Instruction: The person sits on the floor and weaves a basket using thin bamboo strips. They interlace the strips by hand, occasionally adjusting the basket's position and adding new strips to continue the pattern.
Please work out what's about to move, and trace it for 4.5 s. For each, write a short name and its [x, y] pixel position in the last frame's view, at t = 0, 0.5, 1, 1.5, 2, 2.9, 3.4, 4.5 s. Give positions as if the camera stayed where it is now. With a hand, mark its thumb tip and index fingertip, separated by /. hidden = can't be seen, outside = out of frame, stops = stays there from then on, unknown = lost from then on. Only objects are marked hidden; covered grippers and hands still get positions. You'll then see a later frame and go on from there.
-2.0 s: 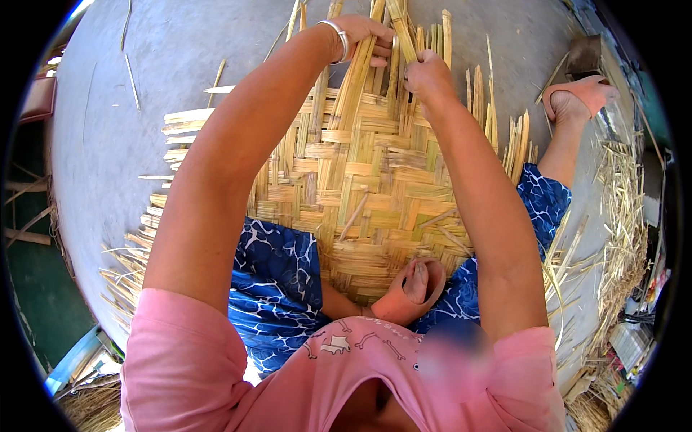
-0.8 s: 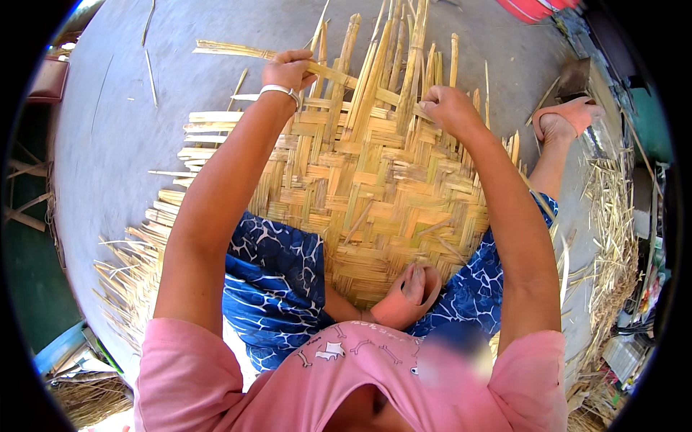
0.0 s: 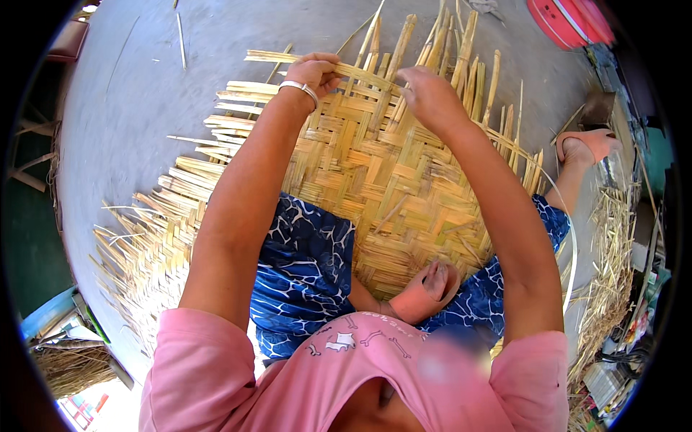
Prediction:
flat bamboo weaving strip: [391, 87] [371, 75] [367, 75] [373, 78] [375, 96] [345, 66] [378, 92] [386, 89]
left hand: [333, 63]/[336, 57] [340, 55]/[349, 49] [348, 63]/[354, 57] [373, 72]/[366, 69] [371, 61]/[373, 65] [318, 43]/[321, 37] [306, 63]/[309, 60] [306, 54]/[286, 55]
right hand: [405, 87]/[404, 79] [381, 84]/[389, 86] [379, 83]/[387, 85] [385, 71]/[392, 72] [393, 69]/[403, 71] [381, 89]/[386, 85] [425, 93]/[421, 83] [466, 115]/[478, 124]

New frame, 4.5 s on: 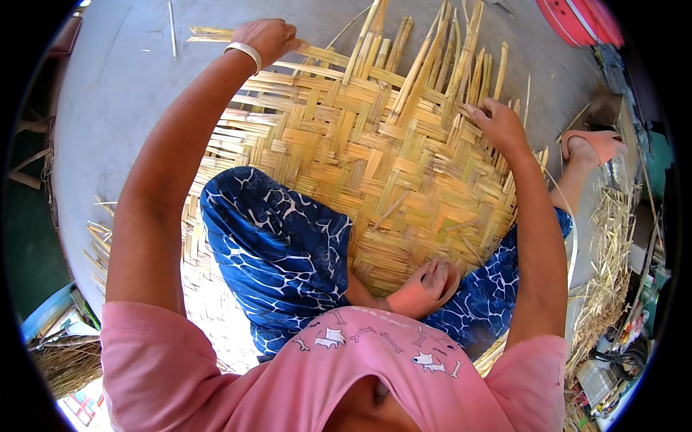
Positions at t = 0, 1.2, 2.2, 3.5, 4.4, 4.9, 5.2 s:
flat bamboo weaving strip: [387, 78] [388, 78] [378, 77] [374, 78] [421, 98] [424, 99] [426, 102]
short bamboo offcut: hidden hidden [165, 44] hidden [216, 52] stops
left hand: [303, 41]/[282, 41] [309, 47]/[299, 46] [274, 50]/[269, 53] [273, 58]/[269, 57] [381, 103]/[373, 65] [376, 106]/[371, 74] [372, 106]/[372, 76]

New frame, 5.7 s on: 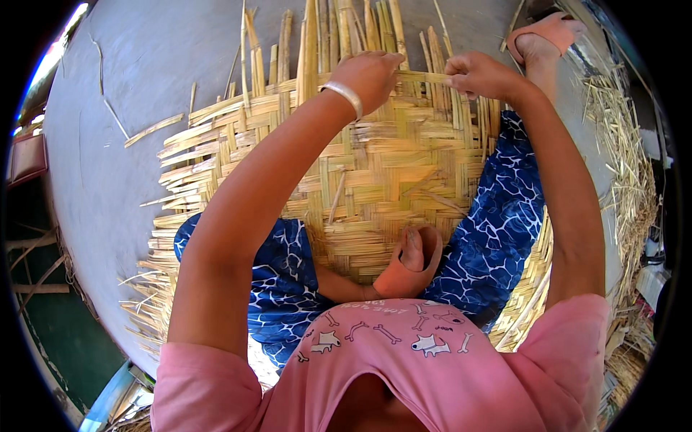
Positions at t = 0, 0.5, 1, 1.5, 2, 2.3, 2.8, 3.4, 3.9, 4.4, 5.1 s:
flat bamboo weaving strip: [416, 78] [329, 83] [328, 83] [327, 83] [326, 82] [413, 73] [284, 87] [376, 75] [334, 81] [333, 79] [339, 80]
long pale bamboo strip: [581, 135] [576, 170] [568, 174] [550, 143] [568, 161] [565, 150] [560, 132] stops
left hand: [395, 75]/[396, 61] [413, 78]/[407, 77] [412, 73]/[408, 73] [418, 71]/[412, 74] [419, 78]/[411, 75] [395, 75]/[384, 71] [382, 56]/[372, 53] [379, 52]/[376, 49] [296, 70]/[294, 61] [289, 79]/[291, 77] [328, 85]/[323, 61]
right hand: [446, 81]/[453, 85] [436, 85]/[440, 85] [442, 75]/[444, 77] [439, 70]/[442, 71] [485, 85]/[488, 84] [429, 41]/[434, 37] [394, 26]/[390, 39] [395, 51]/[394, 44] [389, 71]/[402, 47] [386, 67]/[397, 49] [387, 74]/[404, 52]

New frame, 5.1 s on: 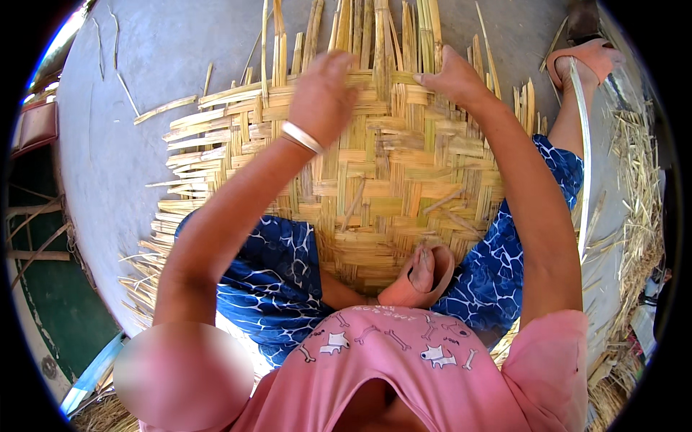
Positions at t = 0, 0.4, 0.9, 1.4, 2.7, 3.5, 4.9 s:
flat bamboo weaving strip: [365, 76] [308, 80] [308, 80] [311, 77] [300, 79] [300, 79] hidden
left hand: [355, 82]/[352, 56] [412, 104]/[398, 69] [409, 103]/[405, 78] [401, 110]/[401, 89] [357, 128]/[341, 92] [249, 155]/[248, 146] [172, 288]/[169, 281]
right hand: [418, 76]/[438, 56] [419, 74]/[436, 60] [425, 77]/[437, 60] [413, 97]/[410, 71] [399, 105]/[402, 85] [362, 156]/[357, 131] [359, 269]/[351, 254]

